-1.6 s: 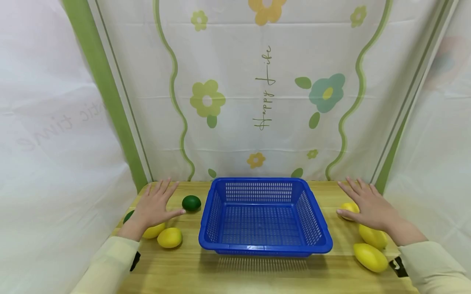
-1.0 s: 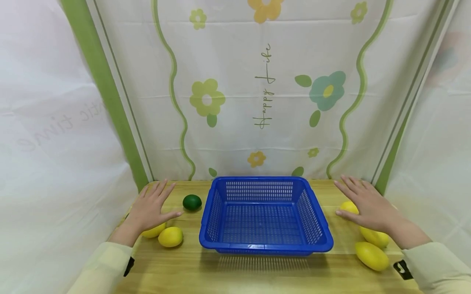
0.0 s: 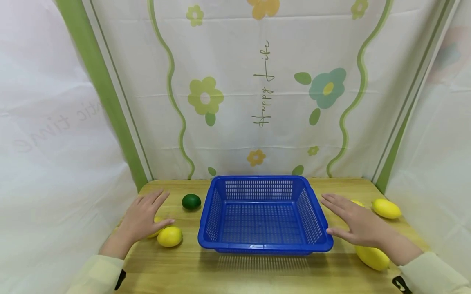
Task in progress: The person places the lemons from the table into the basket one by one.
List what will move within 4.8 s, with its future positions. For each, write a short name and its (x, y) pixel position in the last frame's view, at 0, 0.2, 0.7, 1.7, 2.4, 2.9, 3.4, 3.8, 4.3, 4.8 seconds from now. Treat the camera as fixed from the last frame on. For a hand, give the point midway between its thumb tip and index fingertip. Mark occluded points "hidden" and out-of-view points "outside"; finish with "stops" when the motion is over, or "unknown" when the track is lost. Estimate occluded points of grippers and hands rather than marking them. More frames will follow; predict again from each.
yellow lemon: (170, 237) (170, 237) (170, 237) (170, 237) (172, 237) (173, 237) (173, 237) (173, 237) (173, 229) (174, 216)
left hand: (169, 208) (168, 212) (166, 221) (176, 238) (177, 240) (175, 240) (175, 240) (176, 240) (176, 231) (178, 217)
right hand: (326, 217) (324, 222) (322, 228) stops

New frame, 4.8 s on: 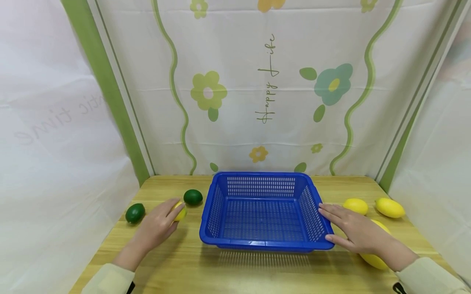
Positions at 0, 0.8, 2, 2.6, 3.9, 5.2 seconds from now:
yellow lemon: (176, 212) (182, 196) (212, 187) (229, 187) (237, 198) (236, 208)
left hand: (179, 213) (184, 199) (214, 188) (232, 189) (242, 201) (241, 210)

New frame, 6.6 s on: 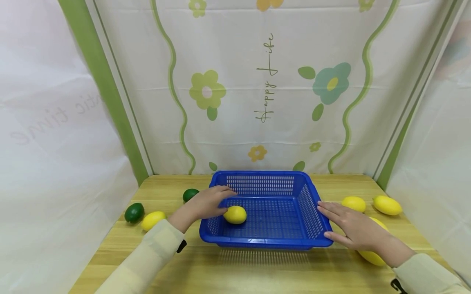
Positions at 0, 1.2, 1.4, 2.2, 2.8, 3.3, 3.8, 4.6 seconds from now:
left hand: (231, 205) (183, 200) (174, 204) (159, 218) (160, 221) (160, 222) (160, 222) (161, 215)

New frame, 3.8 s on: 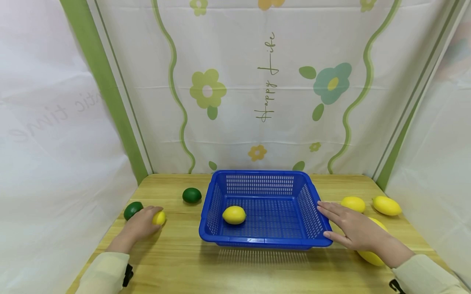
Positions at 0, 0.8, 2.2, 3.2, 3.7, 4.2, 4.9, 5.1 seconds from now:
yellow lemon: (156, 219) (158, 213) (168, 195) (183, 186) (195, 181) (211, 180) (228, 182) (231, 183)
left hand: (159, 221) (161, 213) (169, 197) (185, 189) (198, 184) (213, 182) (232, 185) (235, 186)

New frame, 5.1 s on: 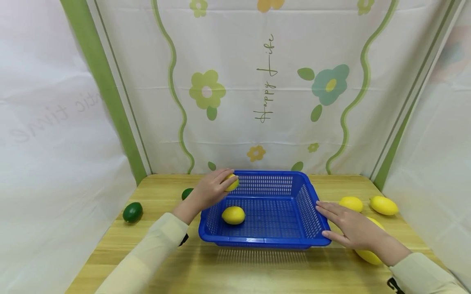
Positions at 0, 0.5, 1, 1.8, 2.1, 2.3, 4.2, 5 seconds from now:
yellow lemon: (230, 183) (234, 184) (233, 188) (231, 197) (231, 197) (231, 197) (232, 201) (232, 201)
left hand: (234, 186) (238, 188) (238, 190) (236, 199) (236, 200) (236, 200) (224, 190) (202, 185)

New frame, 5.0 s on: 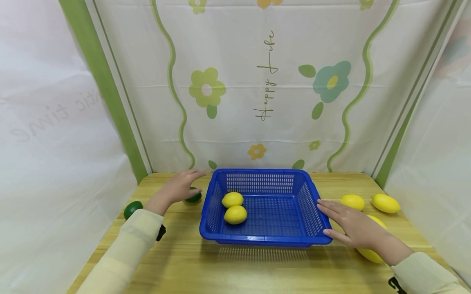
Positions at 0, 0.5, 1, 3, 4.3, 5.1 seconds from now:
dark green lemon: (193, 195) (193, 195) (193, 195) (194, 195) (193, 186) (192, 178)
left hand: (203, 184) (201, 188) (198, 191) (197, 196) (194, 186) (193, 178)

